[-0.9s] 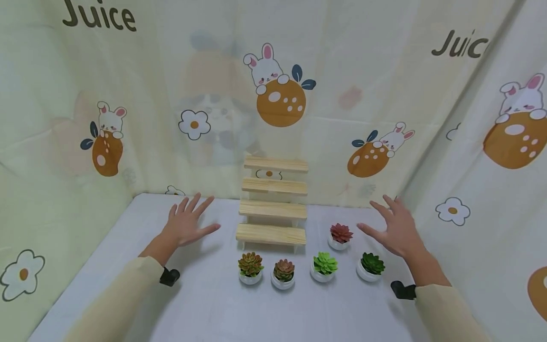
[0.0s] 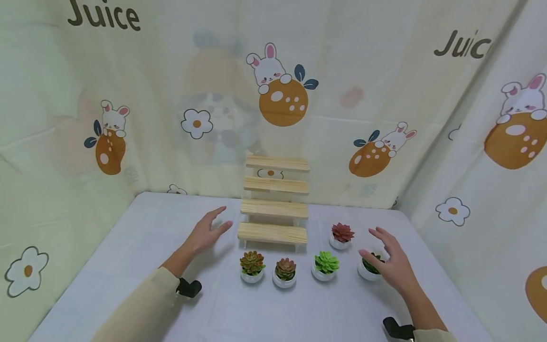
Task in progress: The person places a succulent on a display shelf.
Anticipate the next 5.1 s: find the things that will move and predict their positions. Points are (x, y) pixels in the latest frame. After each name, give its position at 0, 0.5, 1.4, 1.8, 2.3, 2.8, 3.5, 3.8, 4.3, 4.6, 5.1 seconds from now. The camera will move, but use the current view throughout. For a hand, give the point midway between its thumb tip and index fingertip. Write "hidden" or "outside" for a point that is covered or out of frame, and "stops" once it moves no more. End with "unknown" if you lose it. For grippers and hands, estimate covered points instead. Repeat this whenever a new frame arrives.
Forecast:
dark green succulent in white pot: (369, 269) (369, 269) (371, 266) (371, 265) (371, 265) (368, 261) (355, 252) (349, 246) (336, 235) (329, 229) (318, 218)
left hand: (239, 213) (246, 220) (255, 224) stops
right hand: (371, 237) (370, 253) (375, 259) (374, 261) (374, 261) (370, 257) (356, 245) (351, 240) (338, 231) (332, 225) (321, 216)

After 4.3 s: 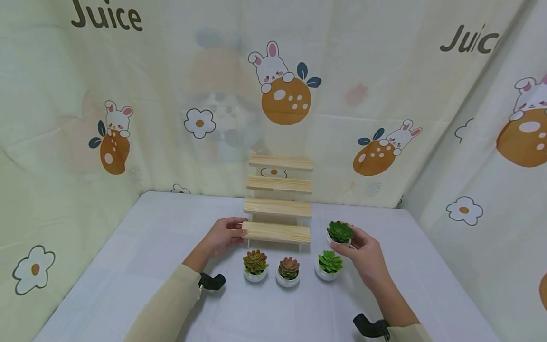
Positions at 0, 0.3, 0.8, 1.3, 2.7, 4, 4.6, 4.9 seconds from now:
dark green succulent in white pot: (339, 235) (332, 229) (321, 218) (312, 204) (278, 161) (267, 150) stops
right hand: (342, 231) (335, 225) (324, 216) (316, 202) (284, 162) (274, 152) (278, 155) (289, 159)

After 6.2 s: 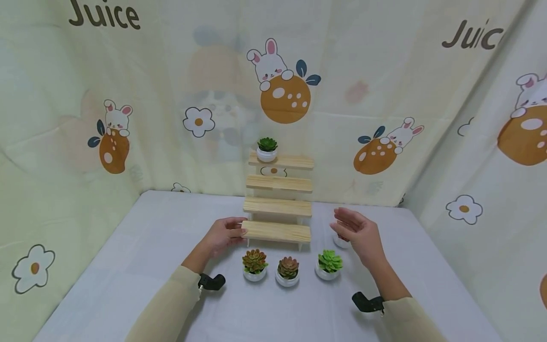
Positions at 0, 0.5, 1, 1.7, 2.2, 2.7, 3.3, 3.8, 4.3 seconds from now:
light green succulent in white pot: (329, 264) (329, 264) (329, 264) (329, 264) (329, 264) (329, 263) (324, 254) (320, 241) (316, 228)
right hand: (341, 214) (338, 242) (334, 253) (332, 260) (332, 261) (332, 260) (329, 250) (325, 239) (321, 226)

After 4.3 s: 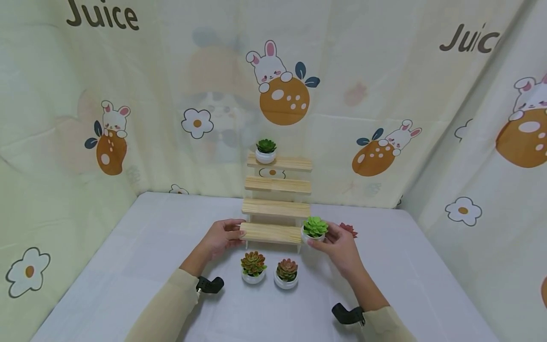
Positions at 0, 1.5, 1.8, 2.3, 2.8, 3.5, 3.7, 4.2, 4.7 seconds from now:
light green succulent in white pot: (315, 230) (306, 185) (304, 179) (303, 163) (300, 155) stops
right hand: (320, 228) (311, 185) (310, 179) (308, 164) (306, 156) (305, 155) (305, 156) (307, 157) (324, 171)

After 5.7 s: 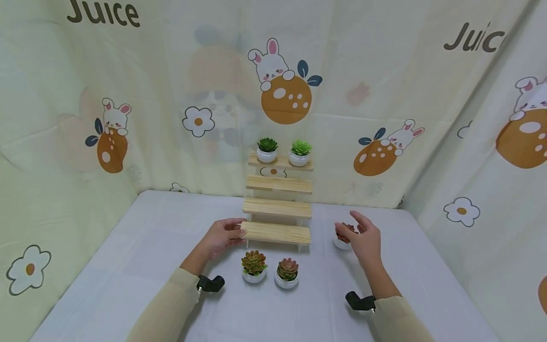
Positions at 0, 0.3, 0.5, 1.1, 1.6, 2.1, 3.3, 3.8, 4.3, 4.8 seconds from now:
red succulent in white pot: (343, 237) (343, 237) (343, 237) (345, 235) (345, 235) (345, 235) (341, 234) (331, 223) (317, 208) (300, 194)
right hand: (351, 214) (353, 225) (353, 230) (349, 234) (348, 233) (349, 235) (345, 232) (335, 221) (320, 208) (304, 194)

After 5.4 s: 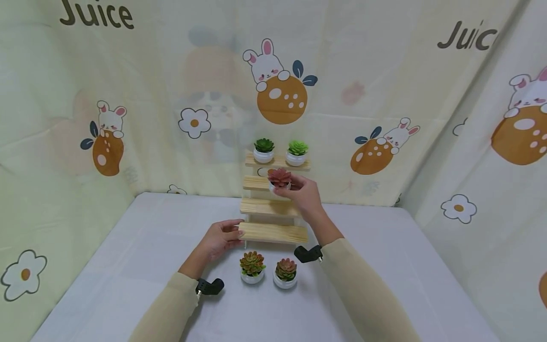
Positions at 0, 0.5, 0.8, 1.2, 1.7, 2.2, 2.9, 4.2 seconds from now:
red succulent in white pot: (279, 181) (267, 175) (263, 173) stops
right hand: (286, 181) (273, 176) (270, 175) (268, 176) (276, 174) (291, 200) (294, 255) (292, 270)

